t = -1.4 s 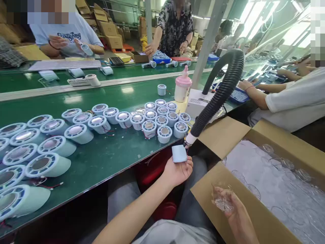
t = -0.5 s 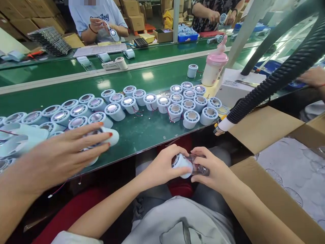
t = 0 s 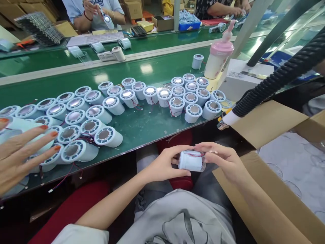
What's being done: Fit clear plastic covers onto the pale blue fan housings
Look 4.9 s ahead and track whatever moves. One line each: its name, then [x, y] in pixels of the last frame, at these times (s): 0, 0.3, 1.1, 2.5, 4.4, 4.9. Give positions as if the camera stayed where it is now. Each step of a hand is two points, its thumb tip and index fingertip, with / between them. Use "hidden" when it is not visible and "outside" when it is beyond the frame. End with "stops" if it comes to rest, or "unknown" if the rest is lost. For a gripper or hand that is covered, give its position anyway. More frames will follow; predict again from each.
pale blue fan housing: [190, 161] [191, 163] [192, 168] [191, 169] [136, 72] [136, 72]
clear plastic cover: [196, 161] [196, 164] [197, 168] [194, 169] [137, 74] [137, 74]
pale blue fan housing: [108, 137] [108, 137] [108, 137] [108, 137] [108, 137] [121, 146]
left hand: [193, 177]/[194, 149] [193, 182]/[194, 148] [187, 191]/[197, 154] [190, 185]/[197, 158] unknown
right hand: [202, 159]/[203, 164] [200, 176]/[199, 160] [203, 166]/[198, 157] [196, 156]/[190, 162] unknown

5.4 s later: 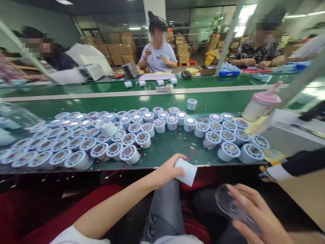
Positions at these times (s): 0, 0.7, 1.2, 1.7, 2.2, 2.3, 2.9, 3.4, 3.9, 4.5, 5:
pale blue fan housing: [185, 171] [200, 199] [203, 193] [210, 195] [211, 196] [212, 197] [215, 201] [215, 202] [233, 181] [250, 188] [249, 209]
clear plastic cover: [234, 207] [224, 191] [222, 199] [218, 198] [217, 198] [218, 199] [221, 203] [220, 203] [238, 185] [258, 192] [256, 213]
left hand: [188, 172]/[187, 161] [211, 190]/[208, 196] [210, 192]/[213, 191] [211, 220]/[218, 188] [214, 214]/[214, 180] [213, 219]/[216, 181] [212, 227]/[221, 186] [211, 225]/[223, 187] [230, 191]/[238, 163] [242, 202]/[253, 178] [246, 229]/[252, 195]
right hand: [233, 212]/[225, 190] [224, 197]/[214, 180] [217, 208]/[214, 201] [226, 193]/[229, 209] [221, 217]/[219, 196] [222, 219]/[220, 194] [227, 215]/[223, 193] [228, 199]/[222, 196] [249, 187]/[238, 184] [264, 186]/[251, 192] [288, 234]/[246, 197]

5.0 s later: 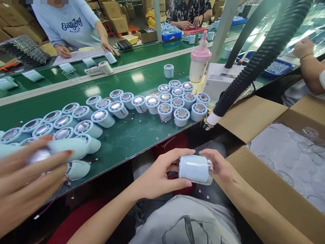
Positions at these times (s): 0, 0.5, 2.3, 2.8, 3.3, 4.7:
pale blue fan housing: [194, 169] [193, 170] hidden [118, 82] stops
clear plastic cover: [198, 169] [196, 171] hidden [119, 84] stops
pale blue fan housing: hidden hidden hidden [90, 161] [120, 157] [176, 165]
clear plastic cover: hidden hidden hidden hidden [208, 154] [190, 163]
right hand: [219, 172]/[197, 155] [202, 189]/[200, 160] [318, 180]/outside unknown

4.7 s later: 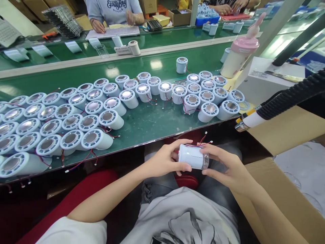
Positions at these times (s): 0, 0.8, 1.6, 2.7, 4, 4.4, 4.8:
pale blue fan housing: [191, 157] [193, 162] [193, 165] [177, 166] [187, 61] stops
clear plastic cover: [198, 159] [199, 164] [200, 166] [181, 168] [164, 64] stops
pale blue fan housing: hidden hidden hidden hidden hidden [149, 126] [173, 143]
left hand: [194, 171]/[194, 143] [190, 185]/[200, 148] [192, 186]/[200, 155] [187, 158]/[188, 147] unknown
right hand: [203, 171]/[200, 153] [207, 164]/[201, 153] [203, 148]/[195, 173] [202, 162]/[193, 150] unknown

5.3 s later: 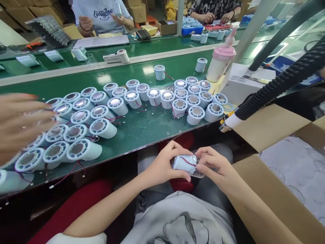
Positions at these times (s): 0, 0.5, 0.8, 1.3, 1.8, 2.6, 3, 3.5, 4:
pale blue fan housing: [185, 164] [188, 167] [189, 169] [191, 171] [191, 174] [212, 135] [196, 166] [195, 177] [191, 173]
clear plastic cover: [193, 166] [193, 167] [195, 170] [196, 173] [196, 175] [214, 137] [200, 167] [200, 178] [195, 174]
left hand: [193, 182]/[193, 157] [190, 181]/[190, 152] [190, 190]/[194, 153] [188, 195]/[195, 154] [187, 198]/[195, 157] [211, 138]/[210, 125] [192, 186]/[195, 152] [186, 201]/[198, 159] [191, 191]/[193, 159]
right hand: [197, 166]/[200, 174] [197, 180]/[193, 165] [199, 182]/[197, 164] [201, 181]/[197, 163] [202, 170]/[198, 164] [225, 138]/[217, 137] [211, 163]/[205, 158] [208, 160]/[203, 175] [203, 165]/[199, 168]

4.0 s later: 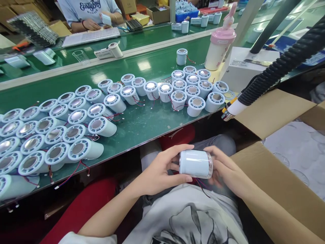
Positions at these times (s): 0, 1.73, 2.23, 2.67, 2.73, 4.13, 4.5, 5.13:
pale blue fan housing: [194, 164] hidden [184, 66] stops
clear plastic cover: [198, 165] hidden [184, 68] stops
pale blue fan housing: [151, 89] [151, 89] [144, 91] [138, 91] [150, 112] [195, 164] [209, 186] outside
clear plastic cover: hidden hidden hidden [228, 145] [211, 149] [204, 165] [216, 188] outside

